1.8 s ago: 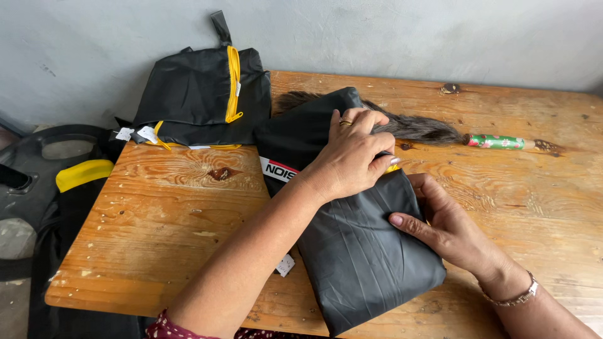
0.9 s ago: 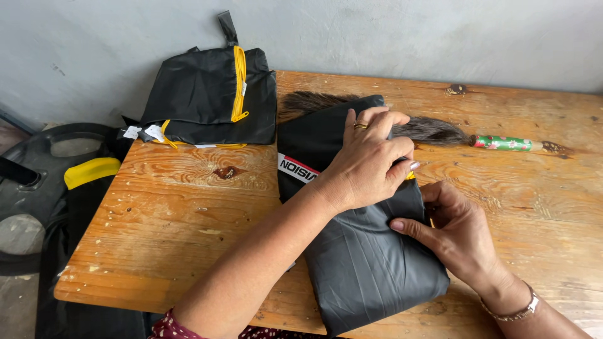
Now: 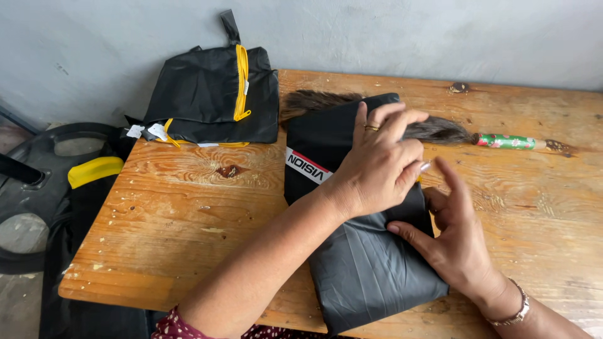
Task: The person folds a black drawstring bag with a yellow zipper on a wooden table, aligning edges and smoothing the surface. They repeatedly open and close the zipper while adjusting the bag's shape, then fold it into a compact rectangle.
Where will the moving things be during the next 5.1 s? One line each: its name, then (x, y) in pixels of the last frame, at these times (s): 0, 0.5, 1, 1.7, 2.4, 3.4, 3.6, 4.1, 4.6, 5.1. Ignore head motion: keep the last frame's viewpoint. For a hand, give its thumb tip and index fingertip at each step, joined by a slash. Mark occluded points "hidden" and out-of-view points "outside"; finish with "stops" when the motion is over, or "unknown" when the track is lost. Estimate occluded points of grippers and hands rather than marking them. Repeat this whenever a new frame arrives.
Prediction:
black VISION bag with yellow zipper: (363, 217) (364, 210) (368, 197) (364, 194) (361, 202) (362, 202) (362, 199) (356, 201) (360, 197) (387, 172)
left hand: (423, 166)/(407, 170) (420, 188)/(407, 153) (379, 191)/(359, 187) (401, 176)/(398, 179) (411, 178)/(403, 181) (403, 201)/(408, 207) (409, 203)/(410, 210) (389, 198)/(398, 216) (397, 186)/(404, 204) (400, 163)/(377, 129)
right hand: (391, 227)/(436, 160) (395, 227)/(417, 185) (395, 218)/(420, 177) (397, 226)/(438, 192) (404, 223)/(412, 214) (408, 225)/(396, 223) (408, 229)/(396, 222) (407, 227)/(429, 209) (404, 215)/(412, 188) (420, 192)/(438, 180)

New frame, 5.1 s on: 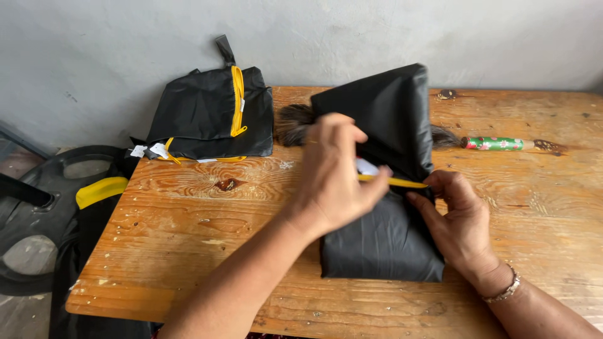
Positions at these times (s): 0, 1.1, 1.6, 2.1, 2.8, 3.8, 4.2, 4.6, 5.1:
black VISION bag with yellow zipper: (379, 179) (400, 164) (398, 174) (372, 174) (381, 183) (383, 189) (389, 190) (386, 188) (385, 176)
left hand: (385, 170)/(361, 138) (367, 175)/(362, 139) (368, 175)/(358, 147) (345, 169)/(330, 170) (356, 185)/(352, 162) (364, 184)/(336, 147) (345, 186)/(348, 171) (347, 181)/(330, 194) (360, 188)/(342, 166)
right hand: (412, 197)/(427, 185) (445, 174)/(470, 161) (442, 174)/(463, 161) (414, 167)/(422, 161) (422, 180)/(453, 160) (440, 172)/(432, 200) (438, 162)/(436, 193) (436, 163)/(440, 195) (447, 157)/(431, 181)

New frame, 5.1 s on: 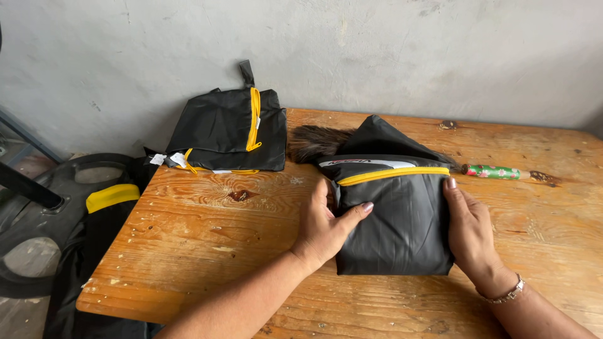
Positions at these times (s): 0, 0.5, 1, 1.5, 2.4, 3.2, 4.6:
black VISION bag with yellow zipper: (391, 196) (389, 198) (386, 201) (379, 204) (374, 207) (389, 195) (391, 198)
left hand: (368, 204)/(352, 184) (373, 204)/(368, 188) (367, 205)/(367, 186) (363, 205)/(361, 186) (362, 201)/(350, 187) (354, 190)/(345, 201) (379, 223)/(374, 205)
right hand: (449, 182)/(434, 204) (424, 200)/(422, 202) (475, 185)/(462, 162) (438, 200)/(427, 197) (431, 204)/(441, 216) (429, 193)/(428, 193) (431, 189)/(432, 197)

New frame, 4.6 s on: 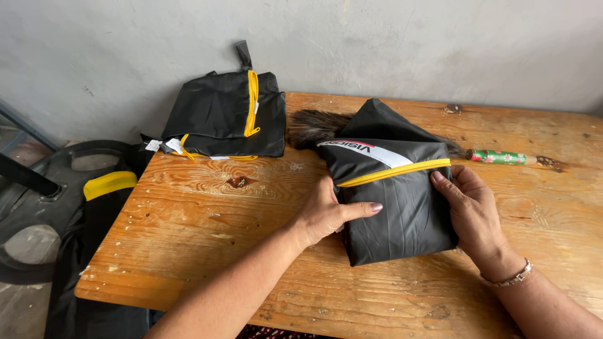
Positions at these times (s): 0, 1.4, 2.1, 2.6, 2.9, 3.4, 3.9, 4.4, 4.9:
black VISION bag with yellow zipper: (394, 184) (403, 185) (390, 170) (403, 151) (416, 138) (396, 147) (390, 172) (385, 175) (377, 181)
left hand: (381, 210)/(376, 192) (389, 211)/(388, 190) (365, 181)/(351, 163) (378, 206)/(356, 146) (367, 204)/(349, 154) (367, 193)/(352, 155) (371, 202)/(354, 158) (357, 180)/(348, 171) (394, 177)/(373, 167)
right hand: (434, 174)/(436, 183) (449, 181)/(442, 167) (420, 207)/(417, 168) (433, 195)/(432, 159) (427, 211)/(420, 187) (416, 220)/(418, 164) (423, 196)/(407, 183) (416, 198)/(403, 186) (418, 224)/(406, 184)

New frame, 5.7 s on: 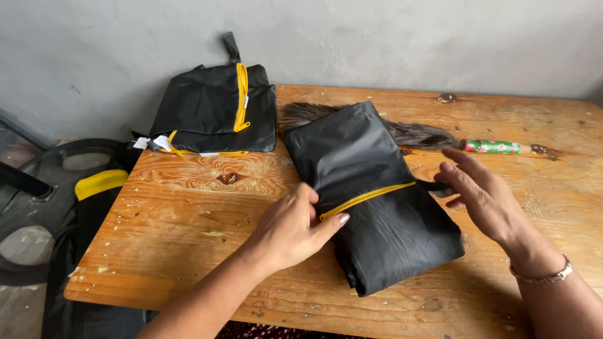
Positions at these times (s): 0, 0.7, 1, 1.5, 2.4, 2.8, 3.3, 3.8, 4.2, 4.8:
black VISION bag with yellow zipper: (373, 196) (378, 159) (379, 158) (382, 160) (386, 173) (384, 163) (390, 165) (386, 161) (390, 150) (391, 145)
left hand: (343, 220)/(314, 203) (367, 213)/(343, 168) (372, 210)/(338, 177) (353, 188)/(340, 176) (357, 189)/(335, 188) (360, 189)/(354, 179) (353, 191)/(345, 183) (345, 175)/(343, 179) (347, 181)/(341, 181) (353, 191)/(333, 168)
right hand: (445, 163)/(439, 151) (410, 214)/(404, 165) (409, 205)/(407, 166) (408, 192)/(409, 157) (392, 184)/(417, 173) (412, 187)/(423, 168) (416, 186)/(426, 162) (412, 192)/(418, 159) (423, 186)/(415, 181) (422, 185)/(403, 166)

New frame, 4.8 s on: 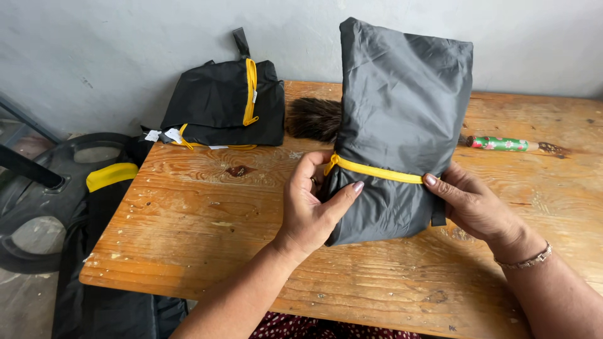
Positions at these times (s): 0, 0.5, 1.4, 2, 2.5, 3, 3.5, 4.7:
black VISION bag with yellow zipper: (398, 139) (401, 140) (381, 133) (376, 166) (362, 180) (367, 182) stops
left hand: (360, 183)/(341, 161) (352, 180)/(335, 162) (365, 191)/(347, 145) (375, 189)/(372, 184) (351, 193)/(344, 176) (358, 209)/(356, 199) (337, 196)/(332, 195) (347, 211)/(336, 195)
right hand: (428, 180)/(409, 161) (425, 183)/(419, 177) (416, 204)/(422, 154) (366, 239)/(370, 218) (376, 230)/(388, 197) (357, 267)/(377, 214) (356, 271)/(366, 209) (414, 205)/(414, 194)

